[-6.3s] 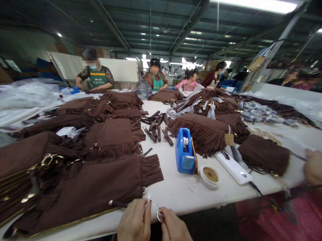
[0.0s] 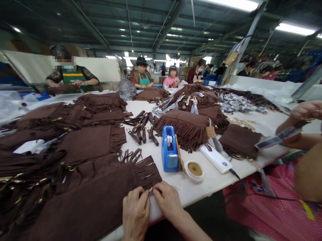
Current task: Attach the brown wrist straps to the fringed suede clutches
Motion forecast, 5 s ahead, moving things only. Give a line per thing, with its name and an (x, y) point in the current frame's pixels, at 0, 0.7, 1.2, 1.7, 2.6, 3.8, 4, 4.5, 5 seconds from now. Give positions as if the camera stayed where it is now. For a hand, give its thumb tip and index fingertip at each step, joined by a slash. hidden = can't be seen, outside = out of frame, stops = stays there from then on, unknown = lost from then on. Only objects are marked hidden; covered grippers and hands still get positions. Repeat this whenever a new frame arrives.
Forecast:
brown fringed suede clutch: (91, 204) (90, 207) (87, 209) (89, 207) (92, 201) (87, 207) (86, 208) (85, 213) (83, 215)
left hand: (144, 195)/(149, 192) (146, 199)/(149, 195) (144, 195)/(145, 196) (144, 193)/(145, 195) (145, 193)/(146, 199) (144, 197)/(146, 194) (144, 196)/(146, 196) (141, 196)/(143, 199) (141, 197)/(144, 199)
right hand: (156, 190)/(152, 193) (156, 192)/(153, 194) (149, 198)/(151, 199) (155, 192)/(154, 196) (150, 188)/(149, 191) (149, 193)/(147, 198) (150, 193)/(147, 198) (155, 189)/(152, 194) (148, 193)/(145, 195)

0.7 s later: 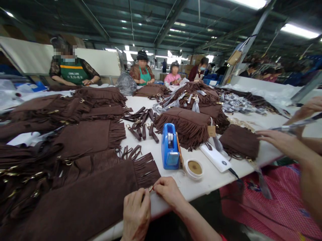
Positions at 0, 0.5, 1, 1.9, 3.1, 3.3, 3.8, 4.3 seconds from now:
brown fringed suede clutch: (88, 202) (85, 204) (87, 202) (90, 197) (85, 203) (84, 204) (83, 208) (80, 211)
left hand: (145, 195)/(148, 191) (143, 192)/(144, 192) (143, 190)/(144, 192) (145, 190)/(145, 196) (143, 194)/(145, 191) (144, 192)/(145, 193) (140, 193)/(142, 195) (141, 193)/(143, 196)
right hand: (156, 189)/(152, 191) (149, 195)/(150, 196) (155, 189)/(153, 192) (150, 184)/(148, 188) (148, 190)/(146, 195) (149, 190)/(146, 195) (154, 186)/(151, 190) (147, 189)/(145, 192)

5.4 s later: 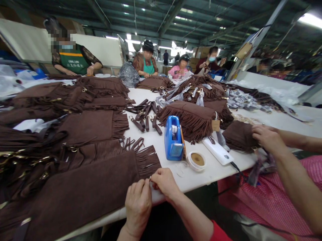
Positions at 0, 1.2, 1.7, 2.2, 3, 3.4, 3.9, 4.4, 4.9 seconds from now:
left hand: (147, 185)/(149, 181) (146, 185)/(149, 181) (145, 181)/(147, 182) (146, 183)/(147, 181) (145, 182)/(146, 185) (145, 184)/(146, 186) (145, 182)/(145, 184) (146, 184)/(147, 187) (144, 184)/(144, 185)
right hand: (153, 179)/(153, 182) (153, 180)/(153, 182) (155, 183)/(152, 185) (152, 181)/(151, 184) (155, 179)/(154, 181) (159, 176)/(158, 178) (162, 192)/(158, 190) (151, 186)/(150, 187) (152, 184)/(152, 185)

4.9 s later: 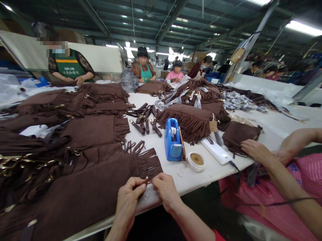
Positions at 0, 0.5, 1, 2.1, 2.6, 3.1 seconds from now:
right hand: (154, 184)/(154, 185) (152, 185)/(151, 188) (152, 186)/(153, 188) (152, 182)/(151, 184) (148, 183)/(148, 189) (151, 187)/(150, 191)

